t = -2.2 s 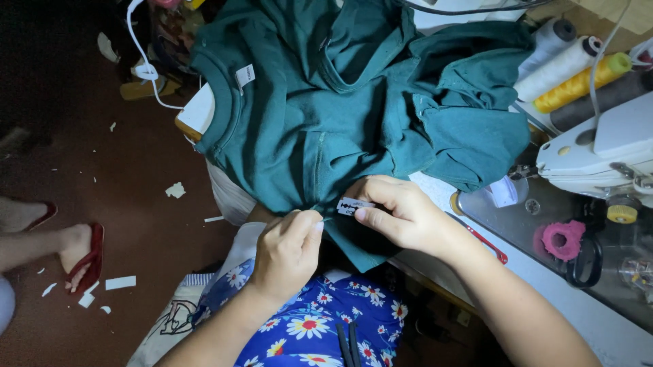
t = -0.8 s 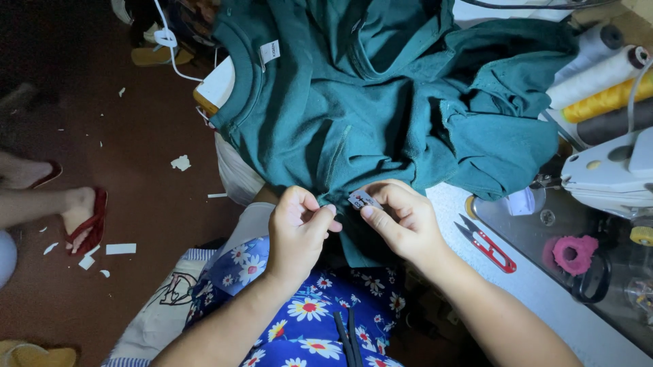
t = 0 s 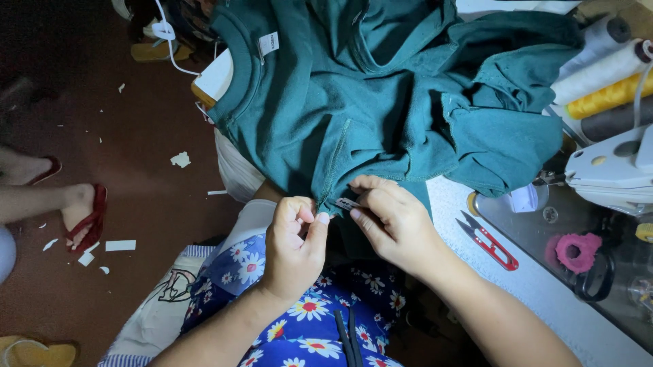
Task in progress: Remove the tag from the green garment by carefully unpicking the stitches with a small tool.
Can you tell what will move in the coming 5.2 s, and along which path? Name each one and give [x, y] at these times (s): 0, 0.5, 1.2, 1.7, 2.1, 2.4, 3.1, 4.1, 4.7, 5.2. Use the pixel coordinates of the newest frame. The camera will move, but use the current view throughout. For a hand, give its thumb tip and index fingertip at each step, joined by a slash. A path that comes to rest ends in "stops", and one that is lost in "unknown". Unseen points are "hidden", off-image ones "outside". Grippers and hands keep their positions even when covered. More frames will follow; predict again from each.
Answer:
left hand: [319, 213]/[308, 222] [320, 214]/[310, 224] [321, 215]/[310, 226] [321, 217]/[311, 228] [321, 218]/[311, 229] [320, 219]/[311, 230] [320, 218]/[311, 228] [319, 212]/[318, 224] [335, 203]/[326, 206] [338, 200]/[318, 203]

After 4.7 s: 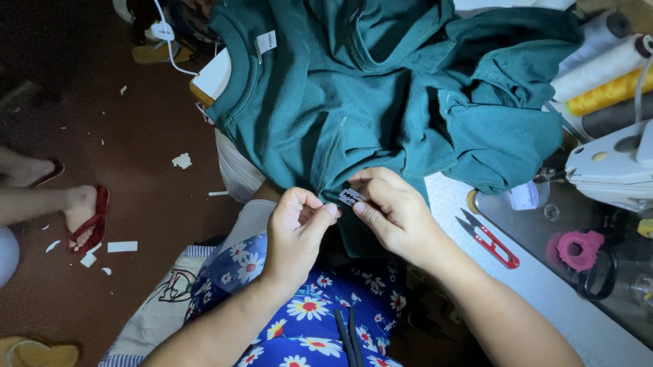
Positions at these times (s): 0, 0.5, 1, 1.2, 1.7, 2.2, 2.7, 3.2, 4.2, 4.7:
razor blade: [353, 198] [351, 198] [342, 205] [340, 207] [339, 209] [340, 212] [336, 213] [336, 214] [338, 215] [360, 200]
left hand: [331, 205]/[323, 208] [335, 202]/[315, 205] [323, 212]/[305, 207] [323, 215]/[306, 206] [322, 215]/[306, 208] [322, 217]/[306, 211] [321, 219]/[307, 213] [323, 221]/[308, 215] [322, 222]/[311, 218] [328, 217]/[322, 212]
right hand: [354, 202]/[365, 210] [354, 202]/[364, 209] [343, 210]/[353, 210] [343, 212]/[352, 212] [342, 213]/[351, 214] [343, 215]/[352, 216] [342, 216]/[351, 217] [343, 217]/[352, 219] [345, 222]/[352, 224] [363, 201]/[372, 210]

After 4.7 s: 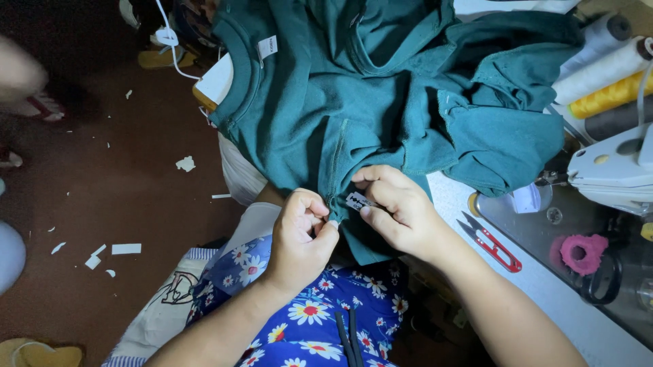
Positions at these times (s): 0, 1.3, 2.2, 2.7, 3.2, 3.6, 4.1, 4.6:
razor blade: [360, 203] [371, 183] [369, 183] [379, 182] [387, 211] [359, 226] [391, 201] [388, 203]
left hand: [329, 219]/[323, 214] [365, 258]/[346, 241] [370, 251]/[380, 227] [363, 226]/[351, 193] [340, 210]/[331, 190] [330, 205]/[317, 181] [343, 217]/[332, 197] [335, 213]/[330, 201]
right hand: [363, 205]/[373, 213] [372, 188]/[385, 199] [370, 187]/[381, 195] [379, 189]/[390, 196] [379, 219]/[383, 216] [358, 227]/[368, 226] [383, 211]/[392, 213] [380, 212]/[395, 217]

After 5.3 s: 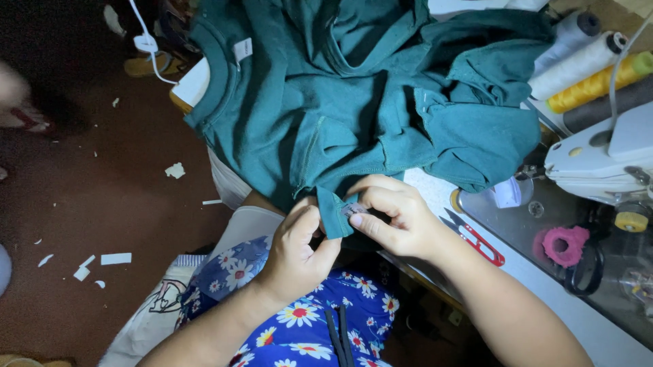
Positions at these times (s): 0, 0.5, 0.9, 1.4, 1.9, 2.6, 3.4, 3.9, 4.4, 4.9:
left hand: [332, 224]/[326, 237] [338, 225]/[341, 223] [338, 229]/[342, 229] [340, 225]/[341, 226] [343, 220]/[346, 218] [339, 225]/[337, 214] [339, 227]/[336, 212] [338, 229]/[336, 217] stops

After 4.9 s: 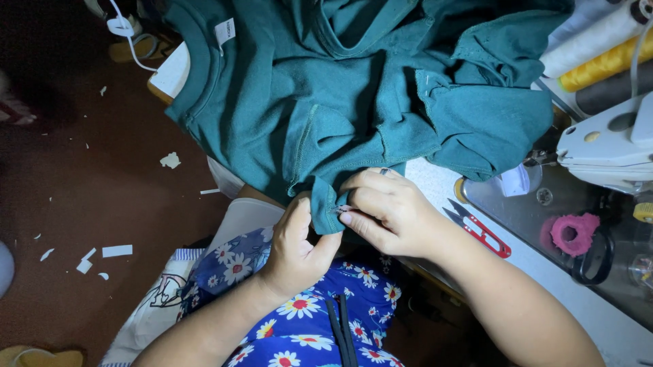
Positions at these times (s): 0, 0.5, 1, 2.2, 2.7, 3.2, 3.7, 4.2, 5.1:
left hand: [340, 214]/[333, 214] [338, 215]/[332, 216] [336, 210]/[330, 211] [337, 216]/[331, 219] [338, 216]/[332, 218] [336, 218]/[332, 217] [336, 218]/[332, 217] [336, 224]/[331, 216] [334, 227]/[328, 218]

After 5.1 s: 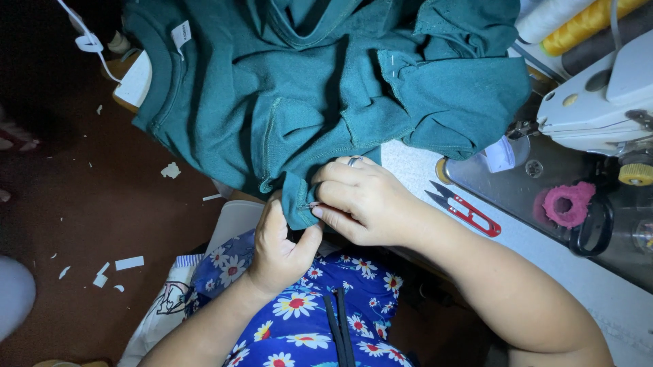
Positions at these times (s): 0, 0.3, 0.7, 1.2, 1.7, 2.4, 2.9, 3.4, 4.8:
green T-shirt: [314, 77] [315, 78] [315, 78] [314, 78] [314, 79] [312, 78] [313, 78] [313, 76] [315, 62]
razor blade: [312, 205] [311, 204] [308, 203] [309, 205] [309, 205] [307, 203] [309, 204] [310, 203] [337, 164]
left hand: [313, 215]/[305, 206] [316, 215]/[305, 205] [319, 215]/[303, 203] [320, 216]/[304, 204] [320, 216]/[304, 206] [319, 215]/[303, 203] [320, 215]/[304, 203] [319, 213]/[304, 203] [297, 200]/[301, 178]
right hand: [310, 206]/[323, 208] [309, 207]/[325, 209] [308, 205]/[321, 205] [308, 207]/[320, 208] [308, 208]/[322, 208] [307, 205]/[319, 206] [308, 206]/[324, 207] [308, 205]/[322, 207] [333, 176]/[346, 183]

